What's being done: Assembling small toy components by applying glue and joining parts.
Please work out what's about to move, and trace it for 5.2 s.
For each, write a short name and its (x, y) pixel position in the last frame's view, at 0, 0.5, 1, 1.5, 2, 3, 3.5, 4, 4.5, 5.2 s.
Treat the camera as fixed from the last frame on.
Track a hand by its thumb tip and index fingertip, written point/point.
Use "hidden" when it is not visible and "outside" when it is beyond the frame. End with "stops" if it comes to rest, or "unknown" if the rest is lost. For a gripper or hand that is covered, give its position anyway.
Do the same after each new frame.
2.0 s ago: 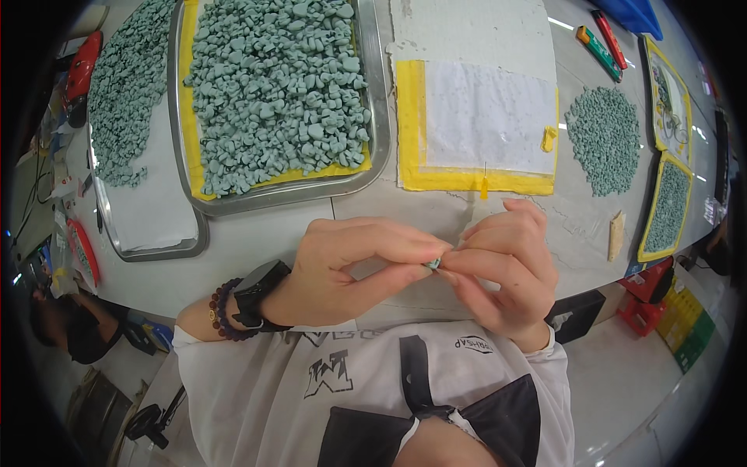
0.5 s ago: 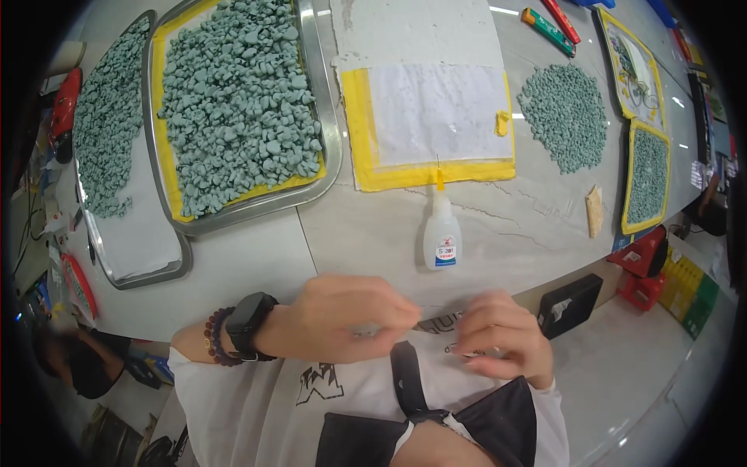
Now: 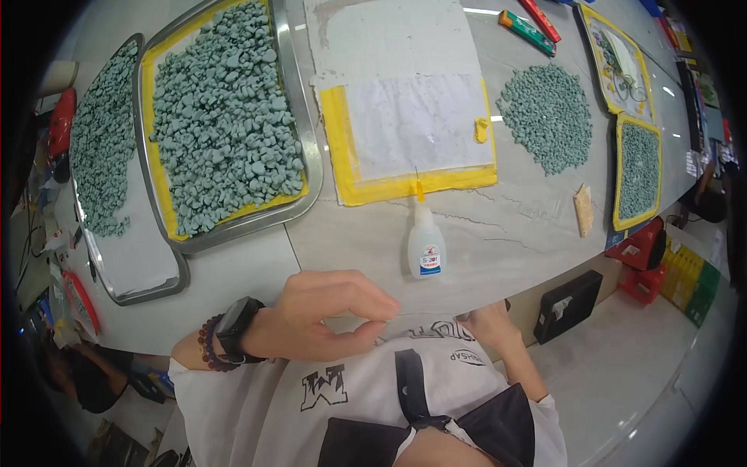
glue bottle with yellow nozzle: (425, 243) (425, 243) (425, 243) (425, 243) (425, 243) (425, 243) (425, 243) (425, 243) (454, 324) (450, 307)
small green stone cluster: hidden hidden hidden (394, 323) (122, 199) (134, 188) (141, 183) stops
small green stone cluster: hidden hidden hidden hidden hidden hidden (341, 303) (380, 260) (374, 244) (382, 250)
left hand: (376, 325)/(389, 317) (381, 344)/(399, 335) (380, 337)/(394, 327) (384, 333)/(392, 322) (127, 207)/(119, 192) (149, 141)/(155, 115) (315, 301)/(332, 289) (364, 271)/(388, 245) (361, 264)/(375, 227) (366, 268)/(383, 232)
right hand: (454, 313)/(455, 282) (441, 267)/(439, 241) (444, 280)/(442, 253) (430, 264)/(426, 239) (458, 298)/(453, 278) unknown

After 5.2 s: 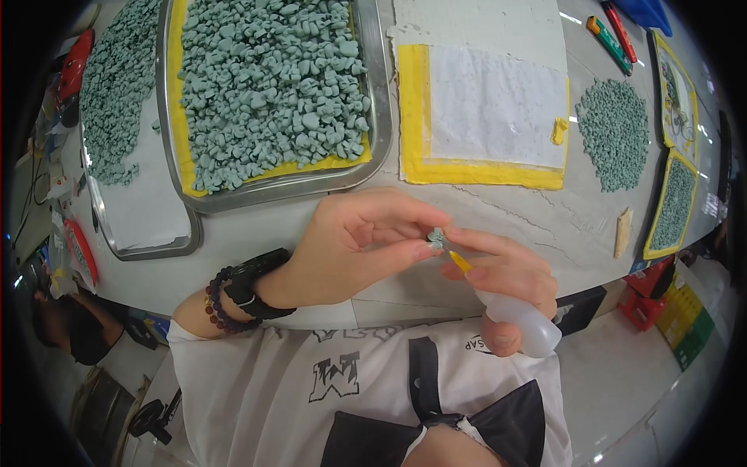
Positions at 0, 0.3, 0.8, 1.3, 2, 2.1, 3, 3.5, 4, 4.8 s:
glue bottle with yellow nozzle: (516, 319) (516, 319) (518, 318) (518, 317) (494, 209) stops
small green stone cluster: (437, 238) (436, 239) (436, 239) (434, 237) (413, 230) (419, 232) (421, 230) (423, 231) (434, 245) (440, 267)
tiny green stone: hidden hidden hidden hidden hidden (608, 199) (566, 215) (554, 212) (441, 251) hidden
left hand: (414, 255)/(441, 218) (414, 257)/(440, 219) (415, 256)/(441, 218) (411, 252)/(438, 217) (399, 244)/(423, 213) (402, 245)/(426, 215) (405, 242)/(429, 210) (407, 245)/(431, 214) (413, 259)/(436, 227) (412, 269)/(444, 260)
right hand: (501, 350)/(474, 270) (495, 349)/(475, 271) (499, 348)/(477, 272) (502, 342)/(478, 270) (559, 228)/(567, 217) (606, 212)/(616, 206) (579, 225)/(590, 215) (562, 222)/(569, 214) (451, 264)/(457, 253) (446, 275)/(465, 259)

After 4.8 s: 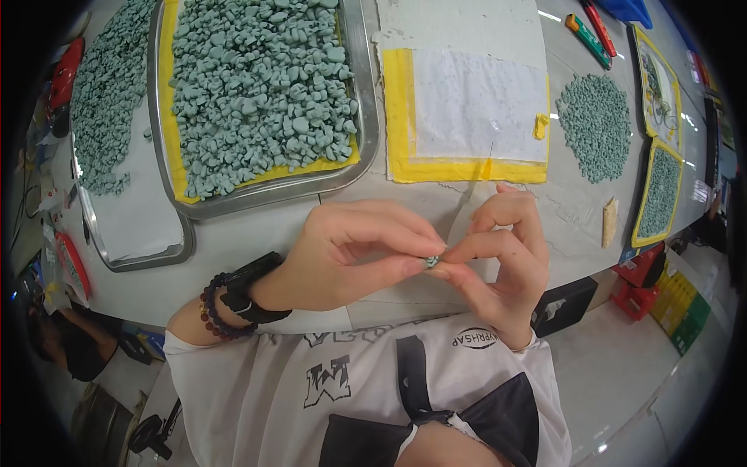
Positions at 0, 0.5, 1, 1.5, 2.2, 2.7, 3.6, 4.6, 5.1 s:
small green stone cluster: (431, 262) (429, 251) (424, 245) (423, 246) (419, 243) (421, 236) (419, 234) (416, 242) (419, 235)
left hand: (403, 266)/(434, 254) (404, 259)/(428, 241) (401, 254)/(424, 234) (401, 250)/(421, 235) (396, 245)/(415, 230) (402, 246)/(419, 224) (397, 243)/(419, 223) (398, 253)/(417, 237) (396, 246)/(424, 218)
right hand: (437, 270)/(454, 252) (442, 264)/(449, 249) (440, 264)/(446, 247) (440, 263)/(444, 248) (436, 255)/(442, 241) (439, 250)/(444, 236) (435, 251)/(440, 235) (433, 253)/(433, 240) (459, 246)/(464, 229)

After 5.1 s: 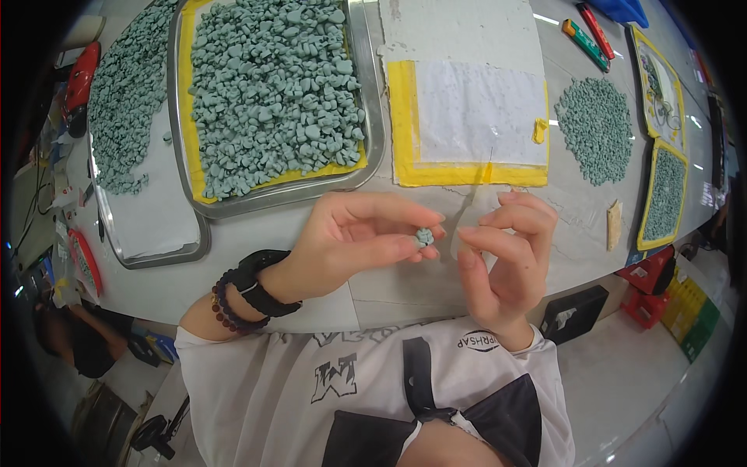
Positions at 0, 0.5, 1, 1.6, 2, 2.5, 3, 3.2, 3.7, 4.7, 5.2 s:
glue bottle with yellow nozzle: (477, 208) (477, 208) (477, 208) (477, 208) (477, 208) (507, 274) (514, 308) (505, 307) (499, 304) stops
left hand: (403, 247)/(429, 220) (182, 188)/(173, 168) (206, 120)/(205, 100) (212, 127)/(212, 105) (243, 180)/(253, 147) (409, 245)/(434, 225) (407, 253)/(429, 218) (408, 253)/(428, 218) (409, 258)/(426, 221) (408, 259)/(427, 225) unknown
right hand: (462, 248)/(466, 231) (487, 264)/(492, 246) (488, 268)/(491, 256) (492, 251)/(493, 240) (491, 268)/(523, 210) (445, 304)/(489, 234) (492, 373)/(482, 265) (504, 367)/(463, 271) (491, 337)/(457, 270) (481, 331)/(457, 269) (480, 335)/(455, 269)

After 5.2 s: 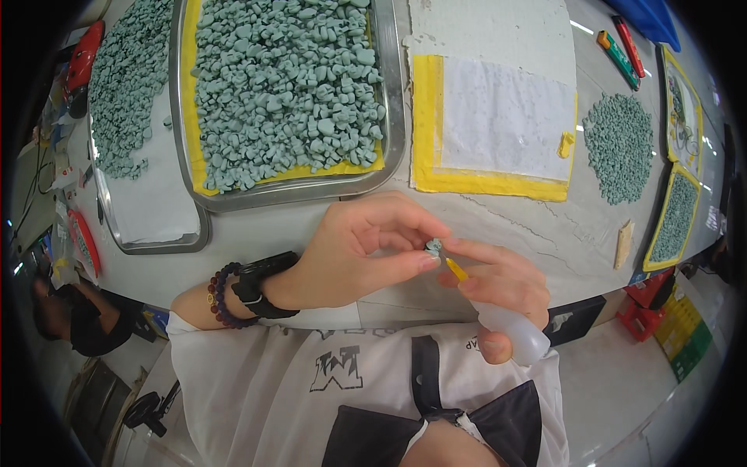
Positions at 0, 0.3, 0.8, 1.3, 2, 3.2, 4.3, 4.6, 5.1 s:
glue bottle with yellow nozzle: (509, 326) (513, 325) (517, 329) (479, 248) stops
small green stone cluster: (432, 245) (431, 245) (436, 247) (430, 244) (432, 244) (434, 260) (433, 257) (439, 258) (344, 218)
tiny green stone: hidden hidden hidden hidden (594, 194) (439, 267) hidden hidden hidden
right hand: (487, 355)/(468, 283) (493, 351)/(472, 283) (490, 349)/(478, 286) (575, 239)/(583, 226) (601, 204)/(607, 202) (452, 274)/(452, 267) (445, 268)/(452, 255) (477, 280)/(488, 268) (528, 283)/(537, 272)

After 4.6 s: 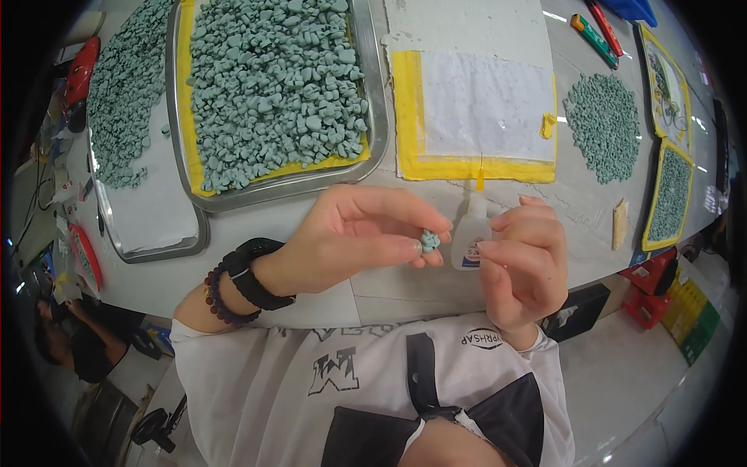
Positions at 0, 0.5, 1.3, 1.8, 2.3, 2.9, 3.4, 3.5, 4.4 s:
small green stone cluster: (428, 241) (331, 200) (134, 126) stops
left hand: (408, 251)/(434, 228) (252, 215)/(256, 208) unknown
right hand: (470, 264)/(478, 248) (522, 263)/(529, 250) (507, 257)/(513, 244) (505, 253)/(510, 243) (503, 253)/(510, 244) (512, 246)/(519, 236) (513, 242)/(518, 231) (510, 240)/(514, 230) (509, 264)/(510, 257)

